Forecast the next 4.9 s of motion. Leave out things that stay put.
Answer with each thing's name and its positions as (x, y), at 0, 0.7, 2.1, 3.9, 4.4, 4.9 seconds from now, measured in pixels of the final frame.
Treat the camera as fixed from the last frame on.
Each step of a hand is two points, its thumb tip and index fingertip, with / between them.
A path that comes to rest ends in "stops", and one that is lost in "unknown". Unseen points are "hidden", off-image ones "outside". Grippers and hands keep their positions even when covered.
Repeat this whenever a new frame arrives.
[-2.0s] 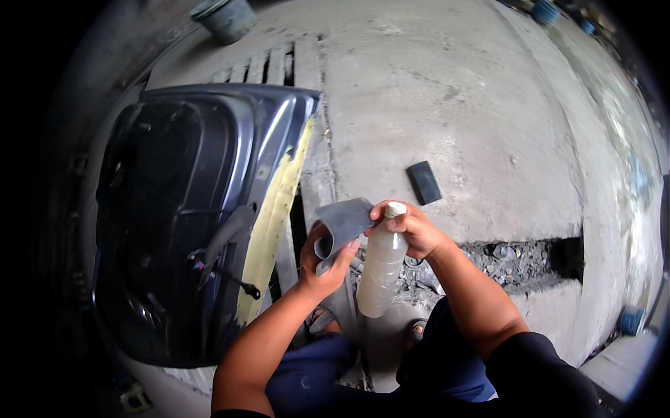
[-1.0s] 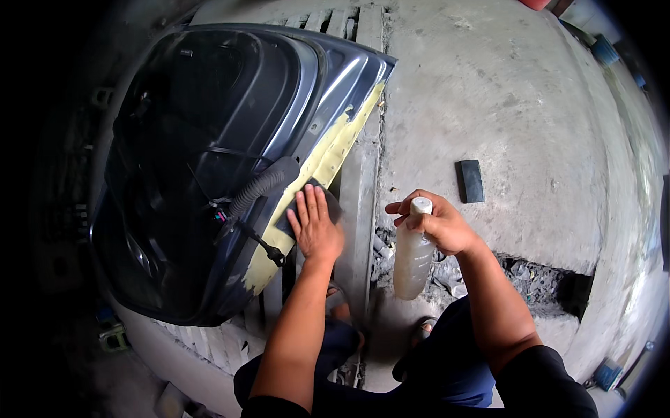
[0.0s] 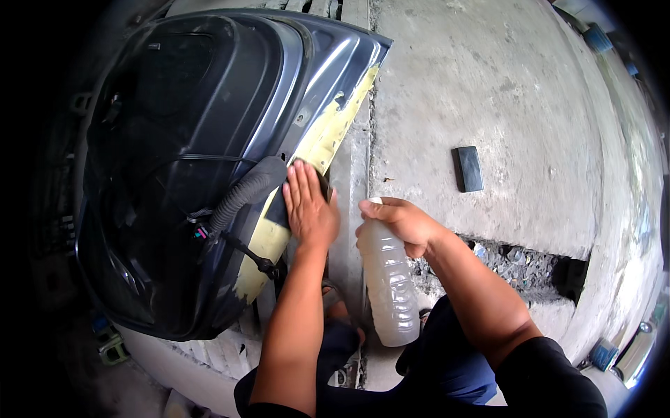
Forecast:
clear plastic water bottle with white cap: (387, 276) (365, 273) (370, 261) (370, 269) (385, 259) (395, 249)
dark gray sandpaper sheet: (300, 199) (300, 200) (298, 190) (312, 169) (315, 162) (323, 157)
left hand: (334, 194)/(305, 168) (334, 191)/(306, 166) (331, 185)/(309, 158) (341, 166)/(318, 139) (345, 160)/(325, 131) (350, 153)/(338, 119)
right hand: (360, 205)/(362, 220) (352, 193)/(337, 211) (348, 187)/(331, 203) (350, 194)/(331, 208) (367, 182)/(347, 195) (385, 168)/(366, 183)

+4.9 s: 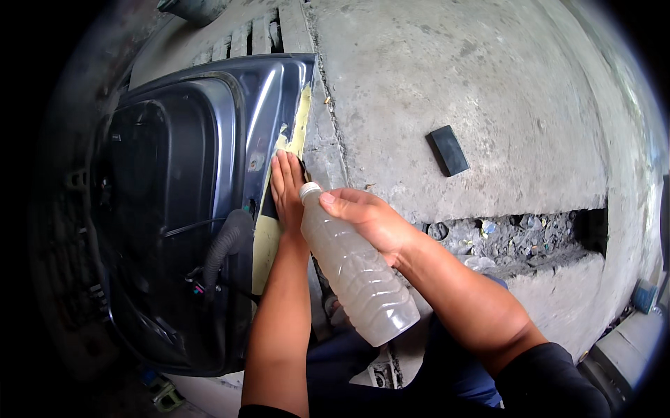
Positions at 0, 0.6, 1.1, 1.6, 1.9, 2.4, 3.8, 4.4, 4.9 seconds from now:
clear plastic water bottle with white cap: (356, 266) (349, 265) (340, 265) (335, 268) (338, 269) (336, 268) (339, 273) stops
dark gray sandpaper sheet: (287, 186) (279, 180) (292, 152) (285, 175) (295, 169) (295, 151) (287, 169) (288, 161) (286, 173)
left hand: (311, 174)/(289, 146) (304, 164)/(286, 141) (311, 146)/(290, 125) (306, 170)/(287, 143) (315, 161)/(291, 134) (316, 153)/(293, 125) (303, 169)/(285, 141) (307, 162)/(285, 137) (307, 173)/(285, 147)
right hand: (321, 194)/(316, 209) (317, 185)/(306, 197) (306, 189)/(294, 198) (299, 191)/(288, 201) (301, 195)/(293, 205) (305, 192)/(297, 204) (299, 207)/(293, 214) (302, 208)/(296, 217) (299, 214)/(295, 221)

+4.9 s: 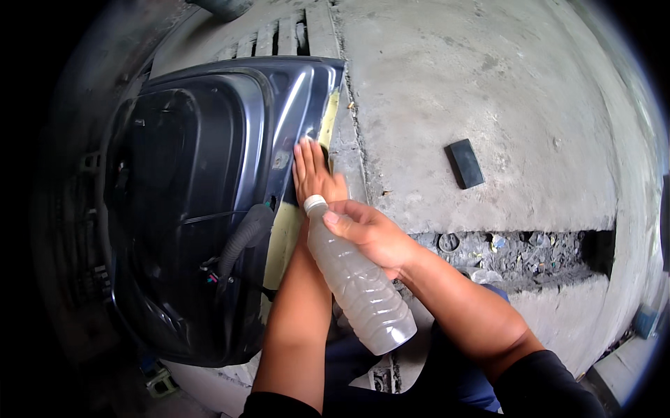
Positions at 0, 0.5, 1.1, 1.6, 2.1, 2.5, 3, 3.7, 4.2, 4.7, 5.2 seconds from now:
clear plastic water bottle with white cap: (358, 277) (362, 286) (365, 287) (363, 292) (370, 289) (372, 292) (371, 296) (372, 301) (371, 305) (374, 300) (377, 296)
dark gray sandpaper sheet: (310, 172) (303, 213) (312, 193) (309, 186) (298, 196) (295, 174) (294, 176) (296, 182) (295, 163) (297, 161) (296, 189)
left hand: (331, 175)/(311, 148) (330, 201)/(309, 178) (331, 191)/(315, 163) (328, 183)/(316, 156) (298, 203)/(280, 184) (304, 170)/(280, 168) (298, 173)/(285, 169) (298, 186)/(288, 178) (296, 176)/(287, 166) (298, 172)/(289, 161) (299, 194)/(289, 183)
right hand: (325, 213)/(319, 219) (322, 229)/(318, 235) (329, 227)/(325, 232) (325, 236)/(321, 237) (335, 230)/(330, 224) (335, 238)/(333, 228) (332, 243)/(334, 231) (332, 250)/(333, 237) (329, 257)/(330, 242) (330, 256)/(336, 240) (333, 263)/(333, 239)

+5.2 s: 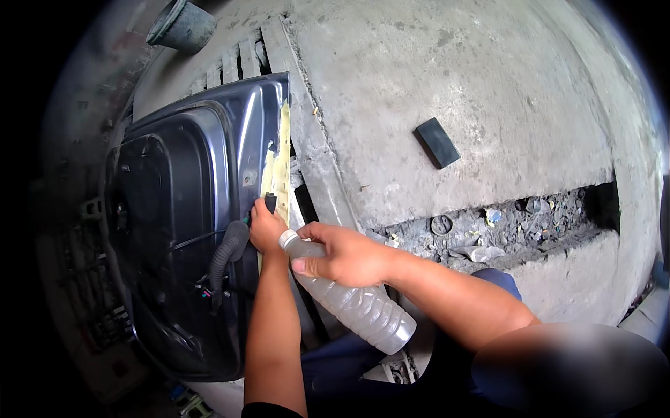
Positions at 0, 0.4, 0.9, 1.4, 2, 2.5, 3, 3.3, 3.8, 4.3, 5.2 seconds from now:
clear plastic water bottle with white cap: (348, 293) (350, 295) (349, 293) (356, 277) (360, 270) (363, 268) (365, 272) (364, 272) (372, 270) (367, 273) (365, 273)
dark gray sandpaper sheet: (270, 204) (271, 200) (264, 211) (287, 191) (289, 160) (291, 153) (287, 122) (291, 123) (295, 133) (287, 124) (280, 123)
left hand: (274, 207)/(262, 199) (274, 204)/(262, 196) (272, 215)/(256, 207) (317, 180)/(287, 165) (314, 162)/(288, 138) (313, 142)/(288, 122) (309, 126)/(285, 105) (311, 127)/(286, 108) (315, 131)/(286, 111) (302, 134)/(283, 103) (295, 135)/(281, 109)
right hand: (295, 267)/(299, 244) (298, 274)/(303, 248) (296, 271)/(299, 245) (307, 244)/(311, 217) (308, 235)/(315, 217) (316, 229)/(324, 210) (318, 234)/(328, 213) (317, 234)/(327, 215) (327, 231)/(339, 211) (318, 238)/(331, 215) (318, 236)/(332, 213)

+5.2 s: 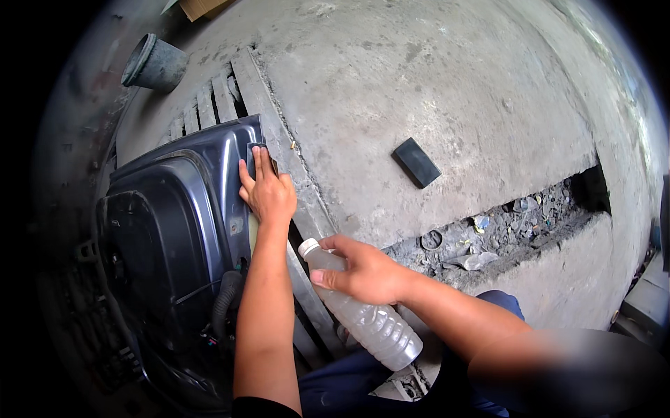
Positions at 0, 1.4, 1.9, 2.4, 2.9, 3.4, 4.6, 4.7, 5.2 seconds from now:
clear plastic water bottle with white cap: (362, 305) (354, 312) (346, 318) (353, 313) (349, 314) (349, 314) (344, 314) (341, 314) (350, 314)
dark gray sandpaper sheet: (263, 164) (268, 165) (259, 144) (272, 180) (267, 170) (275, 192) (272, 184) (270, 179) (272, 208)
left hand: (279, 175)/(262, 149) (281, 179)/(266, 152) (274, 161)/(259, 136) (287, 192)/(269, 164) (282, 185)/(264, 159) (287, 198)/(270, 170) (287, 196)/(269, 168) (285, 192)/(267, 165) (288, 216)/(271, 188)
right hand: (313, 278)/(324, 250) (301, 285)/(300, 257) (296, 295)/(296, 263) (300, 292)/(303, 260) (300, 292)/(304, 259) (299, 296)/(302, 263) (295, 291)/(297, 261) (292, 294)/(295, 262) (300, 295)/(303, 262)

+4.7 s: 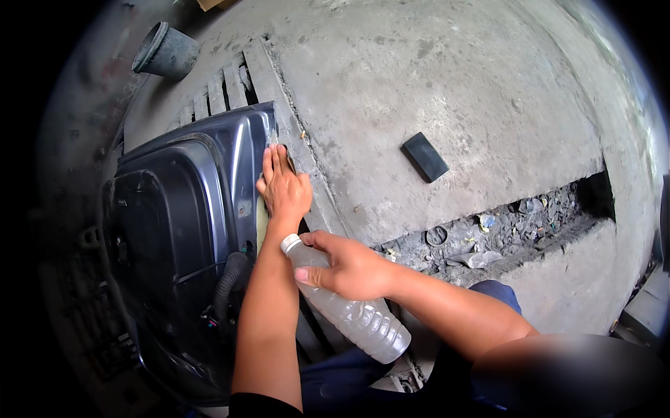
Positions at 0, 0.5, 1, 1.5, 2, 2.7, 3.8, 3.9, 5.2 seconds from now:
clear plastic water bottle with white cap: (347, 300) (355, 301) (350, 304) (355, 302) (355, 305) (359, 301) (365, 305) (367, 305) (362, 311)
dark gray sandpaper sheet: (282, 165) (283, 194) (280, 179) (286, 194) (286, 199) (294, 190) (281, 205) (281, 204) (285, 244)
left hand: (296, 179)/(279, 151) (297, 203)/(282, 174) (296, 195)/(276, 164) (302, 203)/(279, 175) (302, 206)/(280, 178) (306, 199)/(286, 168) (299, 202)/(290, 170) (301, 211)/(293, 178) (298, 251)/(284, 228)
right hand: (298, 277)/(303, 246) (307, 278)/(311, 246) (303, 281)/(309, 250) (306, 282)/(310, 249) (308, 284)/(311, 251) (310, 279)/(316, 248) (318, 283)/(323, 250) (321, 280)/(326, 249) (315, 291)/(319, 259)

